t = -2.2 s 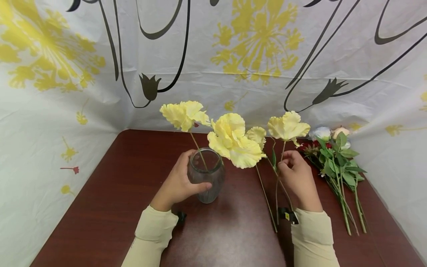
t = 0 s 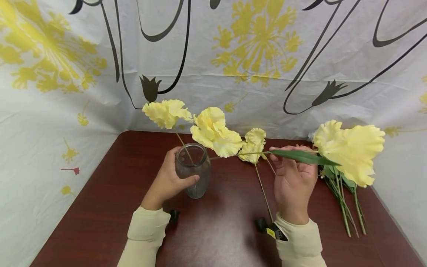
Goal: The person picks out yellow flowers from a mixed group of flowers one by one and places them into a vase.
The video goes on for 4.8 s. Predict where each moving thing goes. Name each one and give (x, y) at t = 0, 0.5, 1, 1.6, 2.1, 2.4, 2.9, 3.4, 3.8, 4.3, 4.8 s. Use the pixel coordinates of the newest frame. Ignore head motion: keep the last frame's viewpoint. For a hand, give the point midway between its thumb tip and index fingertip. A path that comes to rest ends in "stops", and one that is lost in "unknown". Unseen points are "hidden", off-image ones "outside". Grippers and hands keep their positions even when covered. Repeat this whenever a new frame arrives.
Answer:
clear glass vase: (193, 171) (194, 171) (194, 170) (194, 171) (194, 171) (195, 186) stops
yellow flower with green leaf: (344, 151) (327, 150) (288, 136) (257, 140) (223, 142) (199, 153) stops
right hand: (294, 150) (280, 148) (248, 143) (225, 148) (214, 153) (228, 163) (270, 169) (262, 174) (255, 180) (258, 184) (261, 181)

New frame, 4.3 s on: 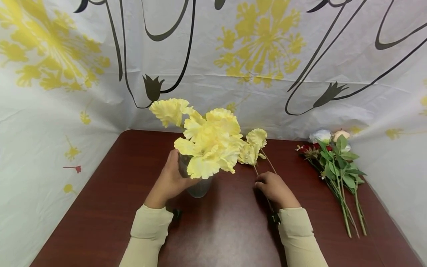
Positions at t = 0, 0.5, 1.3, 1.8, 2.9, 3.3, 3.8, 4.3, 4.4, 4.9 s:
yellow flower: (250, 155) (252, 155) (263, 146) (284, 136) (338, 136) (345, 136) (356, 135) (357, 131) (351, 131) (303, 134)
right hand: (259, 184) (262, 182) (268, 170) (273, 161) (300, 146) (305, 145) (306, 143) (295, 135) (291, 135) (257, 141)

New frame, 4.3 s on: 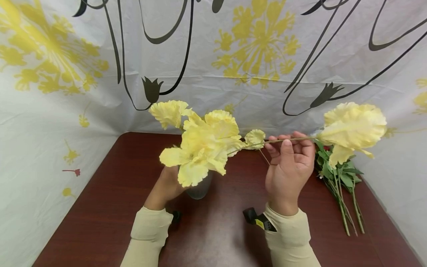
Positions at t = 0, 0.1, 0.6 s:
yellow flower: (351, 131) (346, 131) (299, 133)
right hand: (292, 135) (289, 135) (256, 141)

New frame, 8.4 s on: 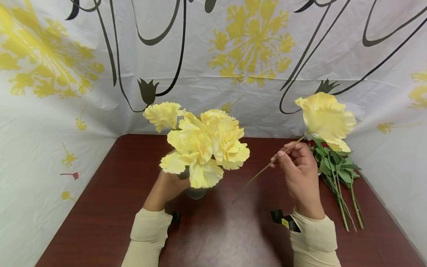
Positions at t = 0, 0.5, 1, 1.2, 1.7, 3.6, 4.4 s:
clear glass vase: hidden hidden (196, 191) (196, 190) (195, 191) (196, 187) (180, 166)
yellow flower: (323, 123) (375, 130) (382, 132) (367, 135) (337, 144) (240, 135) (214, 106)
right hand: (285, 152) (301, 143) (306, 138) (296, 140) (275, 146) (227, 173) (272, 160)

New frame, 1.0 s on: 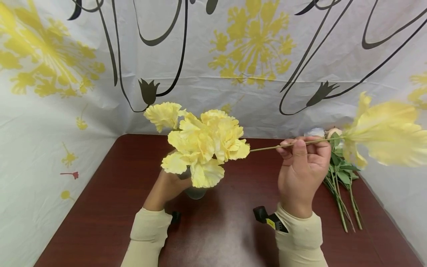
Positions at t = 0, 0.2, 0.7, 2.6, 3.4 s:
clear glass vase: (195, 191) (196, 190) (195, 191) (196, 187) (180, 166)
yellow flower: (380, 134) (366, 137) (336, 145) (240, 135) (215, 107)
left hand: (203, 164) (201, 164) (199, 164) (195, 164) (181, 153)
right hand: (305, 139) (296, 141) (274, 147) (227, 173) (271, 160)

